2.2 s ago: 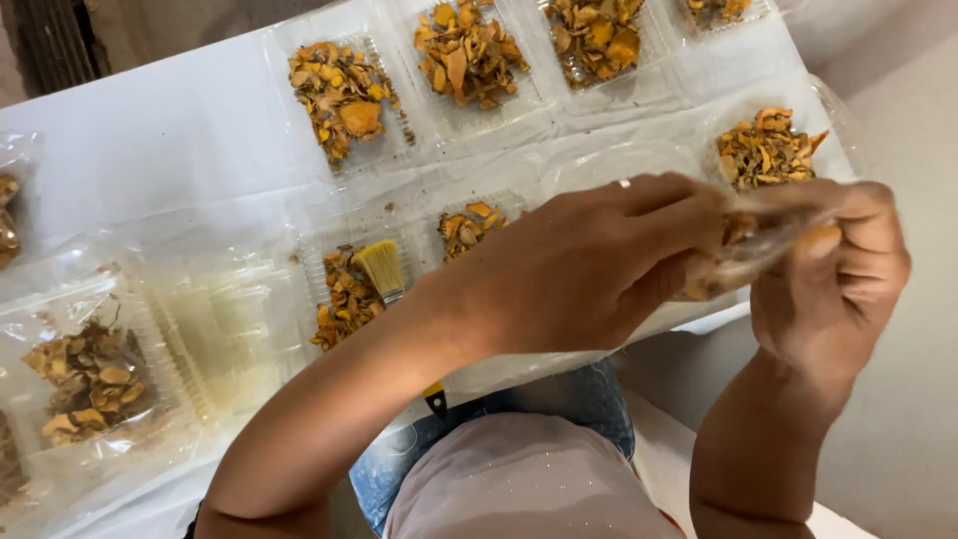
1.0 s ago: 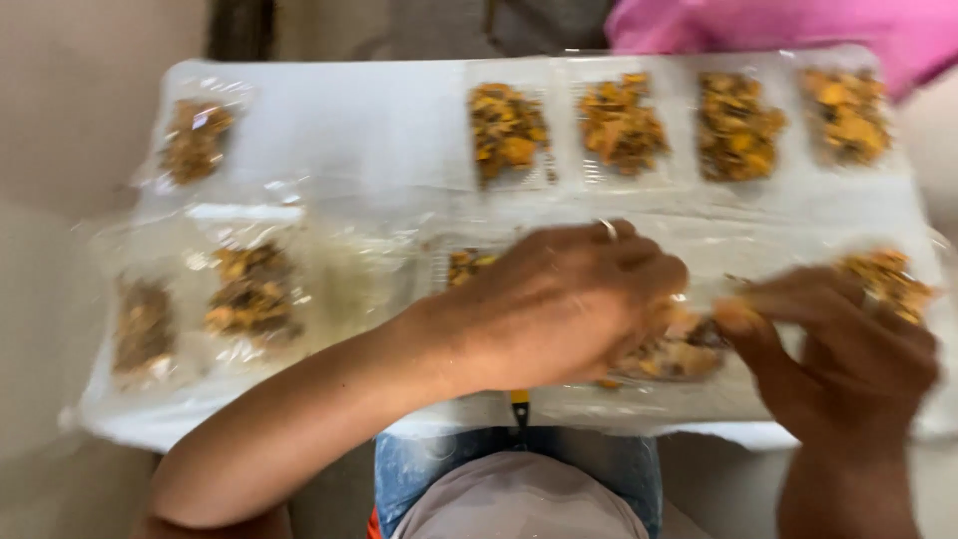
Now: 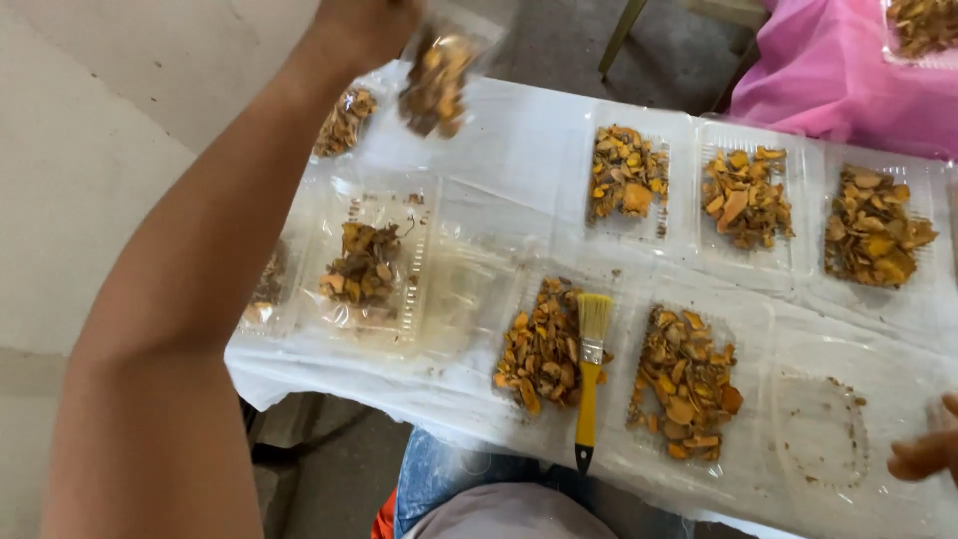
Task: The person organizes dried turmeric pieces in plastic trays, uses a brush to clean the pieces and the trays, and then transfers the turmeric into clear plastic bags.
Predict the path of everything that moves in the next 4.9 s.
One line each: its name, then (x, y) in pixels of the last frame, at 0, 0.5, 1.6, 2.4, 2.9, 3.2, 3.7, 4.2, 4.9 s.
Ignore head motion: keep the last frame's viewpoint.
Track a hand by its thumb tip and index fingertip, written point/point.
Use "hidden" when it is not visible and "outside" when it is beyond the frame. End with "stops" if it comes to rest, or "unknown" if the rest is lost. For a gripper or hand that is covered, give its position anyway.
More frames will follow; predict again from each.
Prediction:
clear plastic bag filled with turmeric: (440, 75) (421, 125) stops
clear plastic zip bag: hidden hidden hidden hidden hidden (473, 325) (677, 399) outside outside
left hand: (424, 25)/(424, 43) (378, 75)/(368, 87) (462, 391)/(468, 383) (430, 366)/(447, 375) (437, 355)/(455, 387) (450, 350)/(463, 357) (639, 487)/(615, 492) (940, 500)/outside outside

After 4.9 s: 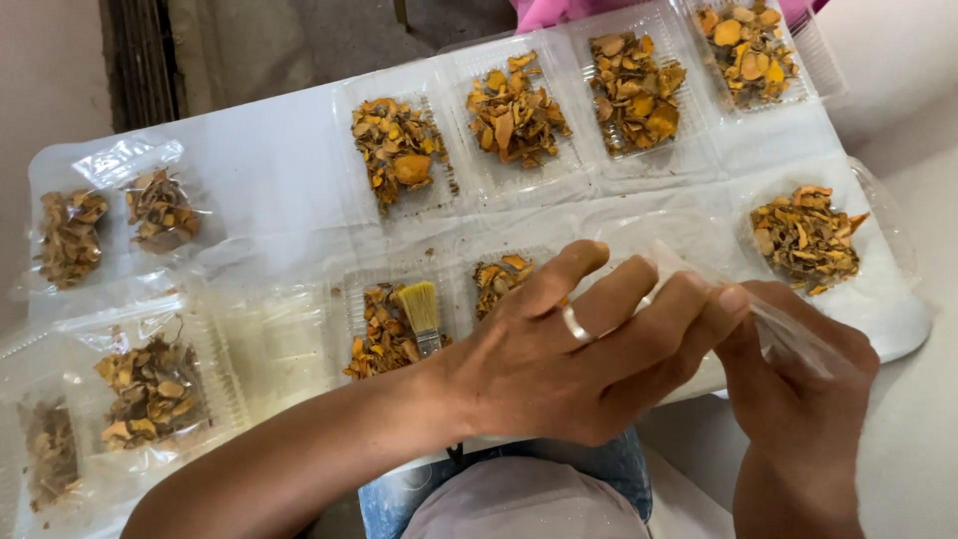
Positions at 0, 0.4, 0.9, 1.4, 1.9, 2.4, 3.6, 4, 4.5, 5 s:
clear plastic zip bag: (748, 317) (720, 308) (692, 306) (673, 346) (835, 351) outside (831, 302) (756, 265) (751, 254) (748, 259)
round clear plastic tray: (805, 237) (805, 237) (805, 237) (805, 237) (805, 237) (805, 237) (663, 259) (682, 210) stops
pile of dried turmeric pieces: (805, 238) (805, 238) (805, 238) (805, 238) (805, 238) (805, 238) (641, 255) (644, 235) (666, 268) (661, 271)
left hand: (705, 332)/(735, 286) (669, 303)/(688, 329) (679, 338)/(721, 348) (679, 390)/(693, 374) (778, 418)/(878, 357) (768, 195)/(725, 183) (672, 305)/(668, 318) (653, 301)/(660, 280) (644, 244)/(655, 239) (650, 247)/(665, 238)
right hand: (719, 304)/(715, 311) (705, 315)/(701, 295) (680, 346)/(697, 230) (658, 381)/(698, 254) (746, 342)/(805, 261) (877, 348)/outside (766, 324)/(880, 221) (709, 306)/(788, 187) (705, 307)/(772, 197) (698, 312)/(759, 205)

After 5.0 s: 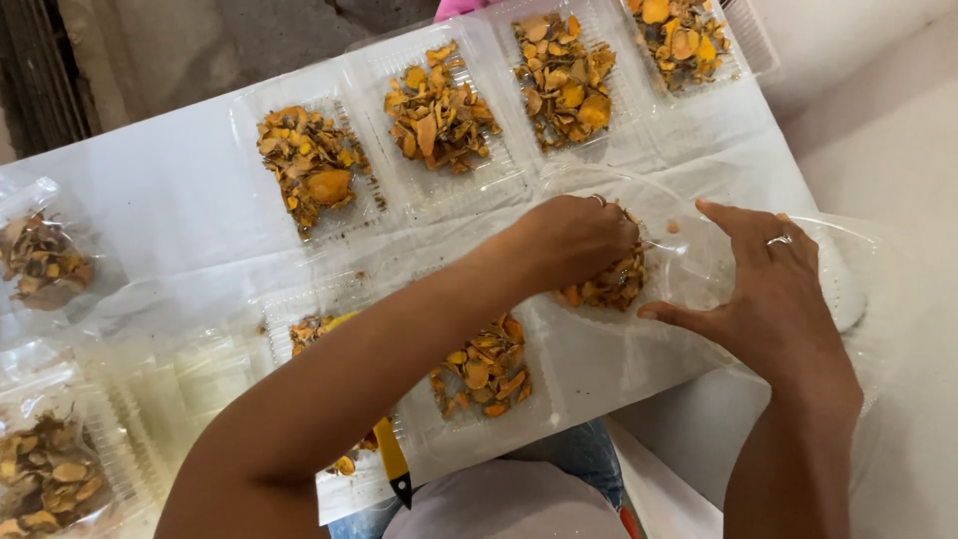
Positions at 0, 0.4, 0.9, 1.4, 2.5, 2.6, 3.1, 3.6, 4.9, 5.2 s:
clear plastic zip bag: (693, 262) (689, 267) (737, 271) (743, 270) (711, 274) (716, 270) (704, 271) (693, 275) (705, 278) (701, 277)
pile of dried turmeric pieces: (611, 274) (637, 281) (718, 270) (632, 278) (704, 252) (707, 259) (701, 268) (690, 272) (703, 277) (700, 276)
left hand: (599, 248)/(613, 238) (658, 260)/(660, 256) (680, 250)/(740, 232) (608, 294)/(642, 243) (689, 246)/(695, 231) (685, 245)/(716, 227) (600, 295)/(620, 244) (629, 314)/(648, 307) (590, 228)/(619, 211) (644, 263)/(620, 237)
right hand: (648, 320)/(701, 205) (640, 318)/(701, 203) (659, 303)/(752, 209) (684, 311)/(782, 203) (632, 322)/(724, 203) (632, 319)/(728, 206) (650, 320)/(745, 210) (644, 327)/(730, 212) (653, 329)/(750, 214) (654, 330)/(747, 214)

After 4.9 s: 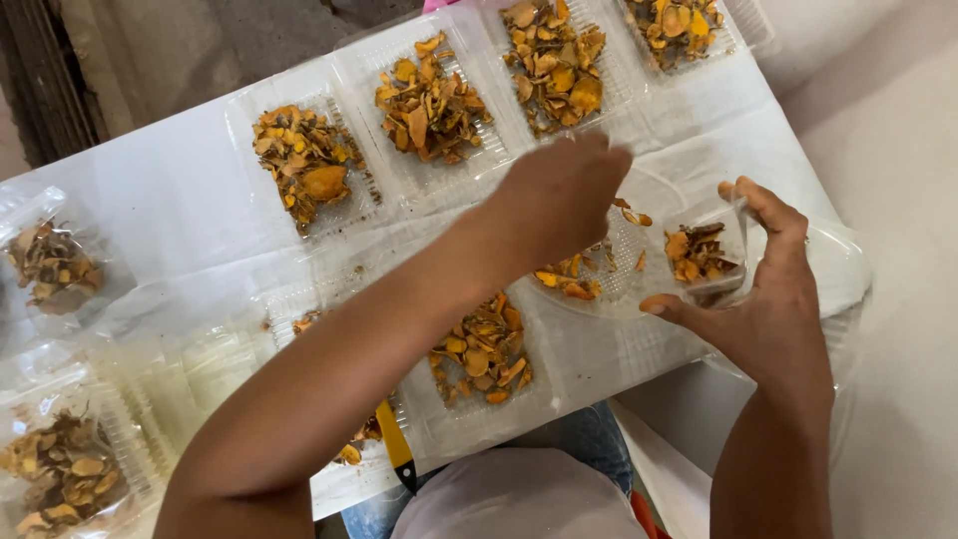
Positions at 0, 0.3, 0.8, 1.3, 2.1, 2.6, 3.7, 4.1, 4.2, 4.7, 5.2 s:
clear plastic zip bag: (700, 255) (697, 254) (708, 255) (709, 257) (705, 262) (731, 268) (712, 268) (700, 260) (703, 262) (721, 256) (713, 262)
pile of dried turmeric pieces: (698, 253) (694, 253) (706, 254) (705, 255) (705, 263) (731, 268) (714, 267) (697, 249) (696, 259) (721, 255) (713, 262)
left hand: (584, 210)/(614, 192) (644, 244)/(619, 219) (661, 215)/(630, 203) (645, 190)/(640, 205) (714, 338)/(694, 275) (568, 234)/(591, 214) (572, 239)/(588, 243) (666, 224)/(666, 223) (689, 220)/(680, 219) (599, 229)/(627, 208) (590, 243)/(601, 244)
right hand: (650, 309)/(745, 188) (650, 309)/(741, 188) (659, 310)/(751, 188) (658, 312)/(754, 187) (648, 309)/(744, 194) (656, 309)/(770, 198) (652, 313)/(743, 201) (639, 308)/(736, 196) (636, 306)/(734, 194) (658, 293)/(767, 192) (655, 300)/(758, 195)

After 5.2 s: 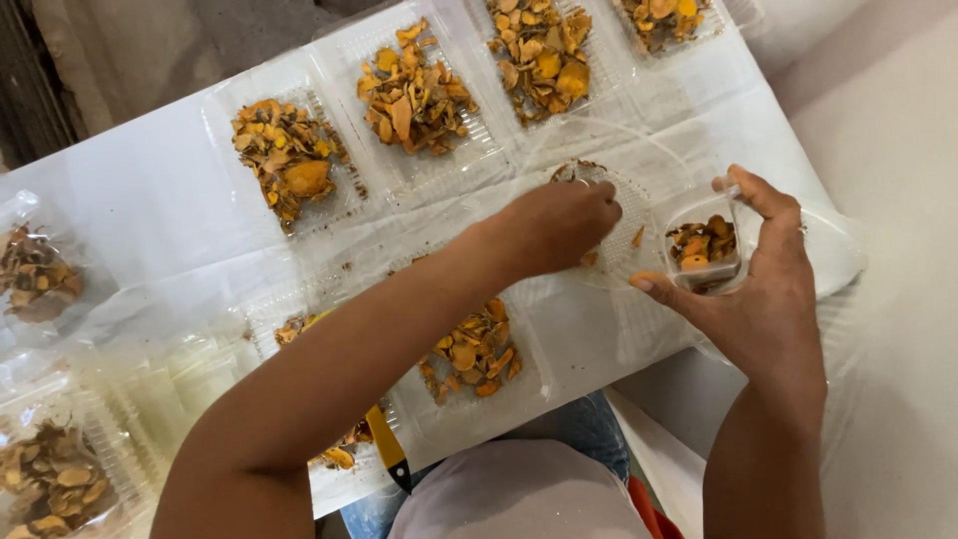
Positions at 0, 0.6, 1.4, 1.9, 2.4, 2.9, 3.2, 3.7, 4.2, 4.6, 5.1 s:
clear plastic zip bag: (700, 244) (715, 249) (686, 248) (689, 247) (694, 246) (696, 267) (719, 262) (764, 254) (677, 247) stops
pile of dried turmeric pieces: (700, 244) (716, 242) (683, 245) (688, 246) (692, 245) (712, 248) (725, 251) (752, 256) (677, 255) stops
left hand: (579, 229)/(589, 230) (730, 181)/(706, 209) (552, 207)/(545, 211) (579, 239)/(586, 230) (570, 248)/(573, 258) (664, 215)/(678, 237) (721, 173)/(717, 199) (544, 180)/(563, 173) (545, 254)/(524, 215) (545, 221)/(535, 214) (568, 236)/(564, 232)
right hand: (643, 285)/(744, 175) (638, 280)/(728, 180) (624, 288)/(718, 180) (630, 292)/(724, 183) (633, 291)/(730, 178) (624, 284)/(721, 181) (632, 278)/(736, 191) (673, 303)/(839, 201) (620, 288)/(704, 192) (624, 293)/(710, 194) (624, 291)/(712, 193)

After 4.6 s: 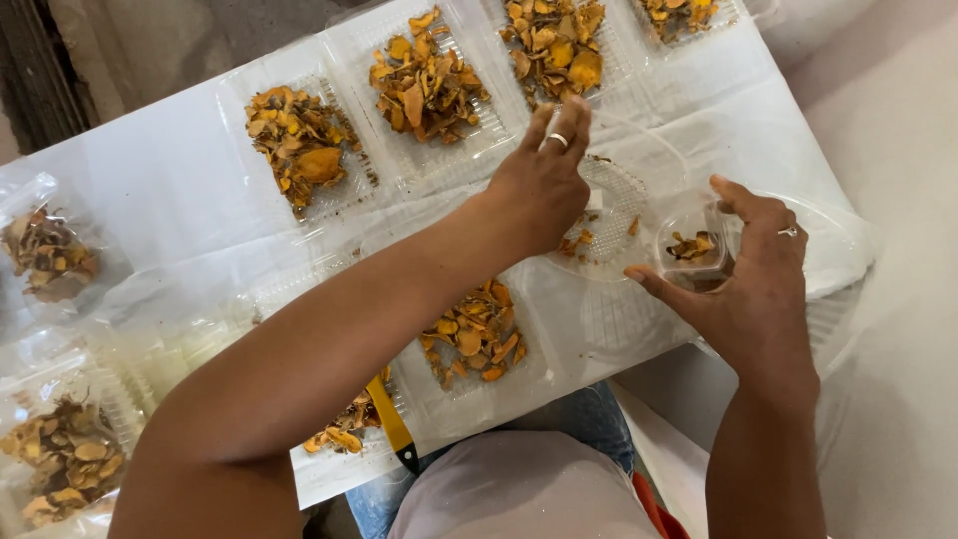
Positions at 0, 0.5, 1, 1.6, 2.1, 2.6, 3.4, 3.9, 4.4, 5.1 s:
clear plastic zip bag: (692, 243) (691, 241) (691, 244) (673, 244) (673, 245) (676, 246) (683, 245) (669, 243) (671, 245) (699, 244)
pile of dried turmeric pieces: (690, 247) (689, 247) (688, 247) (672, 245) (672, 247) (674, 249) (681, 248) (668, 245) (668, 246) (697, 243)
left hand: (553, 212)/(543, 205) (576, 228)/(572, 224) (690, 226)/(653, 235) (585, 270)/(570, 214) (541, 240)/(546, 241) (540, 248)/(545, 261) (661, 208)/(619, 230) (545, 235)/(541, 234) (543, 196)/(562, 215) (551, 247)/(579, 235)
right hand: (632, 282)/(720, 184) (632, 281)/(722, 182) (630, 287)/(725, 179) (619, 292)/(702, 182) (621, 295)/(703, 186) (622, 296)/(704, 187) (620, 291)/(715, 182) (615, 294)/(700, 185) (618, 293)/(700, 183) (640, 285)/(737, 181)

